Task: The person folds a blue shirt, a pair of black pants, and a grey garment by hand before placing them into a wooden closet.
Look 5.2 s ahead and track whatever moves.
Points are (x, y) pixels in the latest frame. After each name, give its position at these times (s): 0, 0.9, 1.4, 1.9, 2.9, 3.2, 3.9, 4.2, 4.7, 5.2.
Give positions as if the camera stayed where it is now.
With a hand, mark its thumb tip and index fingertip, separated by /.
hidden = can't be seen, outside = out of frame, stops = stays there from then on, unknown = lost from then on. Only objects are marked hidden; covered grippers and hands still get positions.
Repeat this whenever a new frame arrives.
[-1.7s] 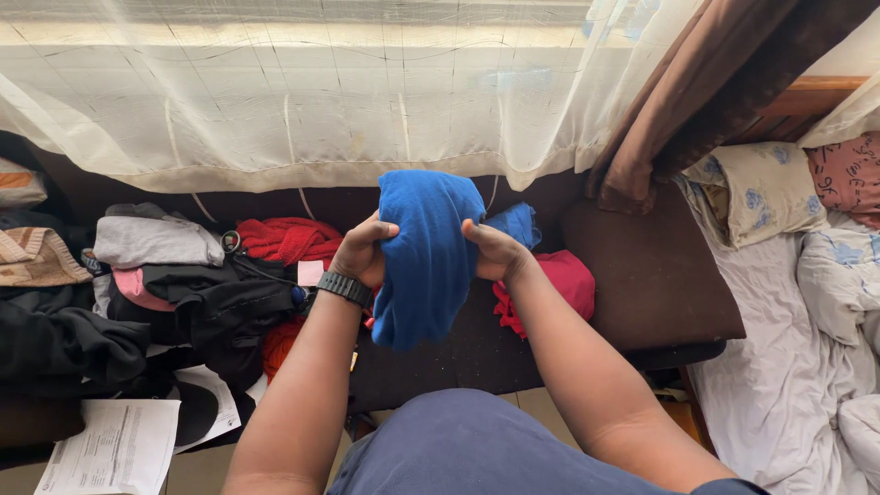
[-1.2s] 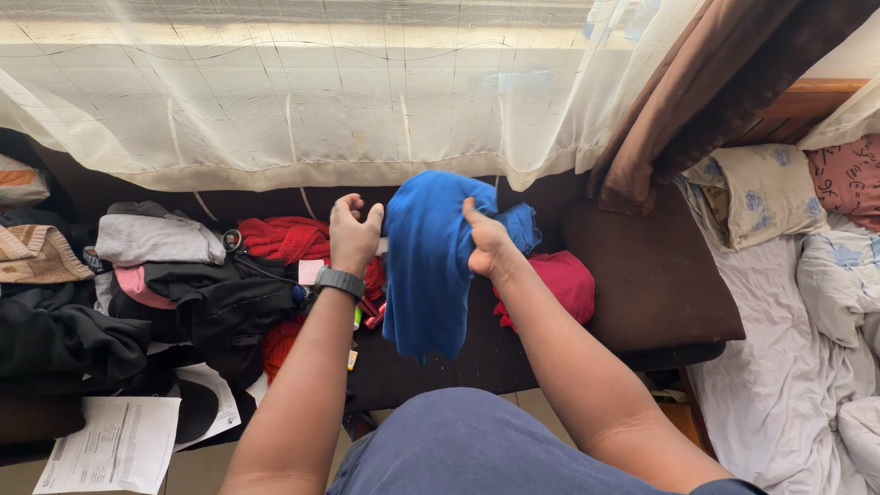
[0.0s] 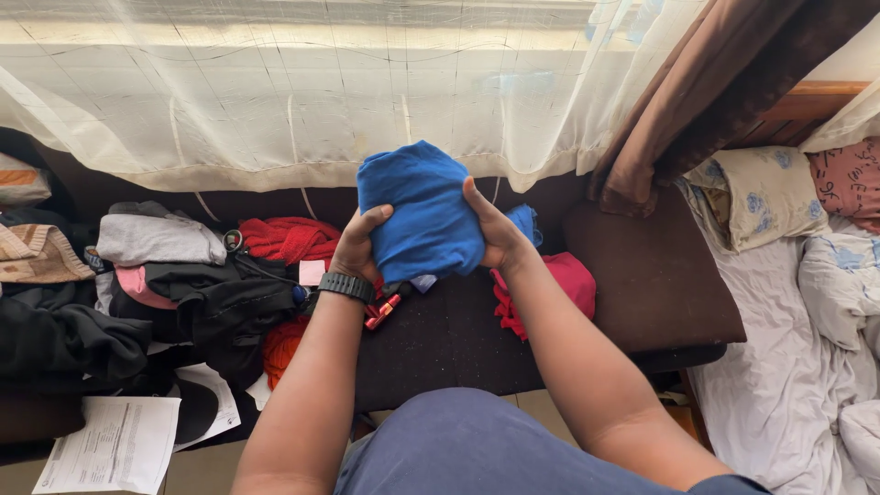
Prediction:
blue shirt: (421, 213) (505, 198) (537, 194) (506, 189) (525, 207) (514, 224) (519, 233) (516, 232) (516, 228) (501, 203)
stack of folded dark and blue clothes: (523, 226) (523, 226) (523, 226) (523, 226) (523, 226) (523, 226) (523, 226) (510, 213) (521, 193) (518, 181)
left hand: (388, 209)/(399, 180) (489, 204)/(493, 192) (503, 195)/(518, 187) (487, 183)/(491, 180) (510, 205)/(494, 207) (501, 223)/(485, 227) (471, 246)/(469, 263) (484, 241)/(492, 249) (494, 232)/(504, 234) (475, 211)/(487, 209)
right hand: (469, 178)/(425, 193) (543, 178)/(510, 189) (523, 201)/(512, 168) (523, 188)/(494, 185) (539, 206)/(537, 206) (525, 219)/(525, 220) (516, 239)/(533, 214) (513, 238)/(529, 213) (515, 226)/(531, 200) (500, 209)/(518, 173)

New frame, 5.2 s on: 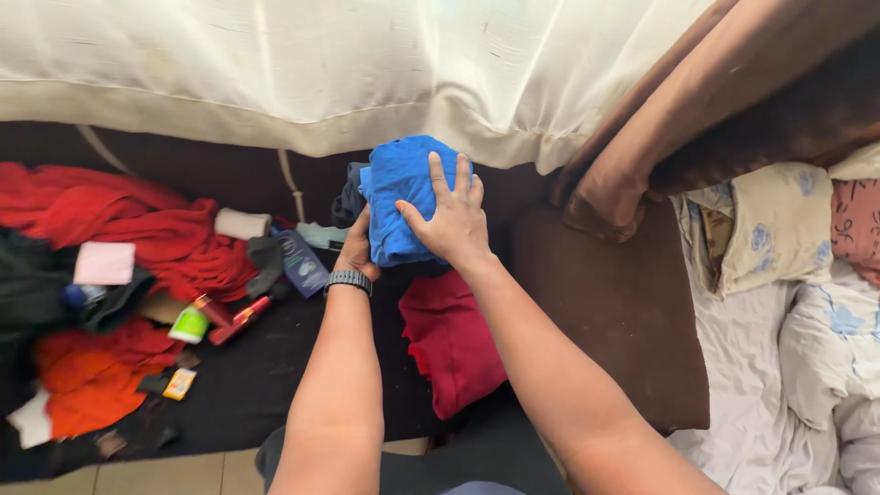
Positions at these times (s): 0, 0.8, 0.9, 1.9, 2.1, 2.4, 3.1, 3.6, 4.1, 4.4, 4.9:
blue shirt: (410, 195) (289, 227) (246, 228) outside outside outside hidden hidden hidden hidden hidden
stack of folded dark and blue clothes: (355, 197) outside outside hidden hidden hidden hidden hidden hidden hidden hidden
left hand: (371, 200)/(397, 196) (230, 252)/(287, 222) (191, 253)/(250, 222) outside outside outside unknown
right hand: (398, 209)/(437, 153) (265, 265)/(298, 151) (215, 271)/(247, 147) outside unknown

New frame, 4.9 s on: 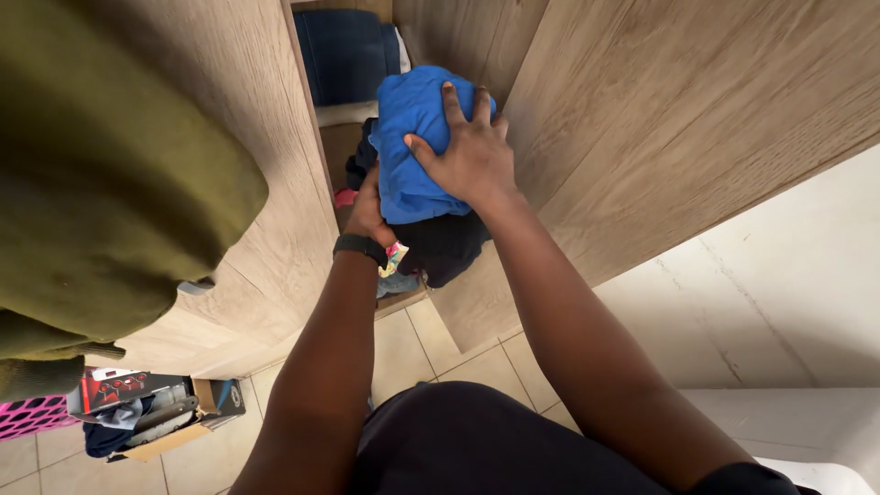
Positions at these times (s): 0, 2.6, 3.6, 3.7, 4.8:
blue shirt: (419, 140) outside outside outside outside
stack of folded dark and blue clothes: (435, 241) outside outside outside outside
left hand: (383, 156)/(411, 150) outside outside outside outside

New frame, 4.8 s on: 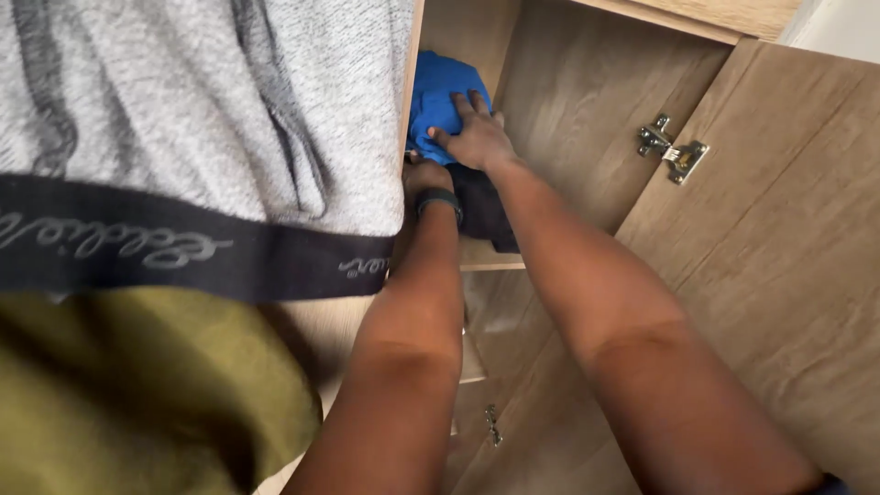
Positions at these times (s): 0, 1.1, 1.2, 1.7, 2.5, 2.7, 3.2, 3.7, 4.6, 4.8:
stack of folded dark and blue clothes: (477, 199) (482, 200) (483, 198) (471, 184) (483, 223) (483, 223) hidden hidden hidden hidden
left hand: (409, 151)/(390, 160) (432, 122)/(392, 117) (434, 116)/(396, 115) (470, 145)/(466, 141) (629, 282)/(634, 282) (726, 426)/(737, 431) unknown
right hand: (429, 132)/(457, 91) (466, 146)/(491, 114) (476, 156)/(496, 124) (493, 172)/(508, 141) (642, 326)/(639, 308) outside/(740, 473) unknown

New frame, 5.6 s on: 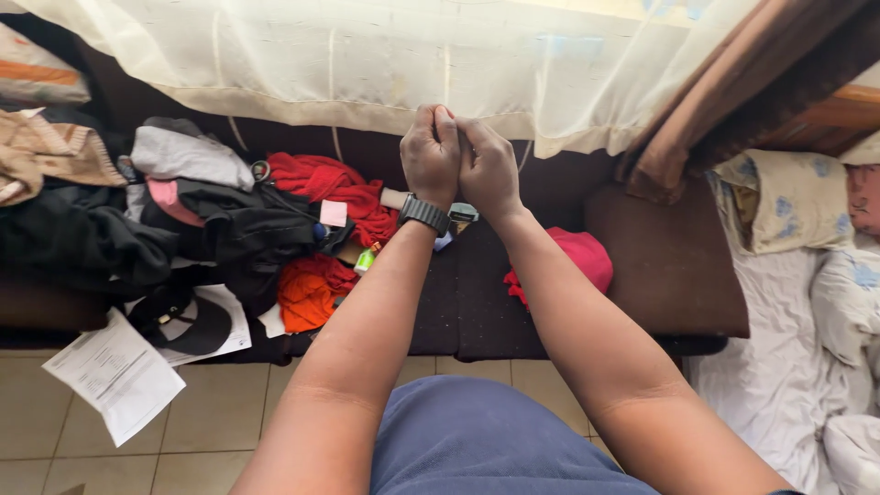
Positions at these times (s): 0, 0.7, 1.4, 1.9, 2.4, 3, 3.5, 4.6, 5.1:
black pants: (259, 231) (259, 231) (259, 231) (259, 231) (276, 225) (283, 221) (294, 103) (412, 161) (404, 189)
left hand: (441, 108)/(448, 115) (395, 117)/(403, 124) (224, 106)/(235, 111) (191, 133)/(203, 137) (268, 226)/(268, 218) (267, 181)/(270, 181) (321, 198)/(320, 182) (404, 156)/(410, 172) (396, 122)/(419, 152)
right hand: (462, 133)/(451, 118) (416, 139)/(405, 128) (242, 127)/(231, 116) (207, 150)/(199, 142) (269, 232)/(267, 214) (278, 197)/(291, 206) (269, 65)/(287, 89) (445, 80)/(438, 108) (410, 199)/(407, 180)

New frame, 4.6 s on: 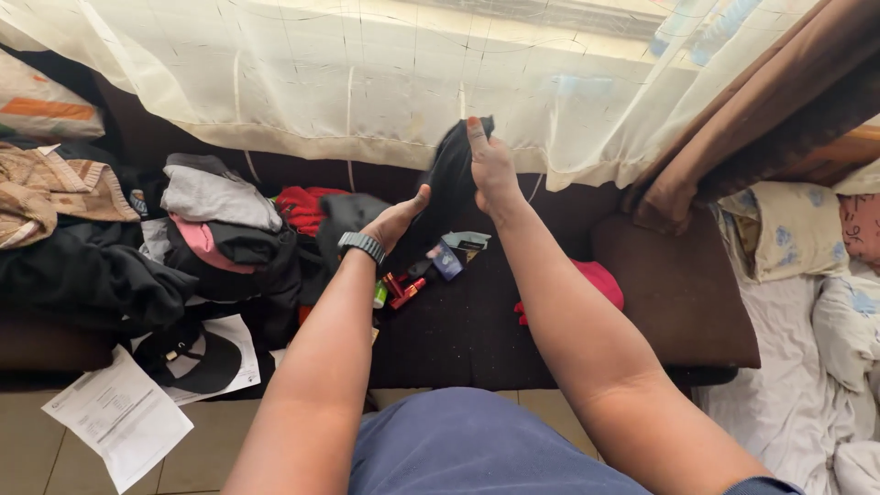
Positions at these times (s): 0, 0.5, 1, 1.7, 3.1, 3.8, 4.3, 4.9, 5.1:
black pants: (433, 193) (424, 220) (479, 242) (466, 239) (471, 213) (468, 217) (492, 189) (516, 160) (504, 165)
left hand: (429, 190)/(431, 203) (422, 157)/(442, 185) (482, 230)/(449, 189) (439, 163)/(452, 167) (503, 209)/(498, 177) (481, 192)/(477, 169) (442, 160)/(424, 161) (552, 61)/(517, 56) (517, 112)/(476, 124)
right hand: (475, 120)/(465, 145) (438, 235)/(432, 214) (507, 168)/(499, 170) (480, 186)/(463, 168) (531, 167)/(511, 139) (512, 190)/(518, 157) (611, 98)/(614, 99) (554, 87)/(563, 63) (580, 107)/(587, 76)

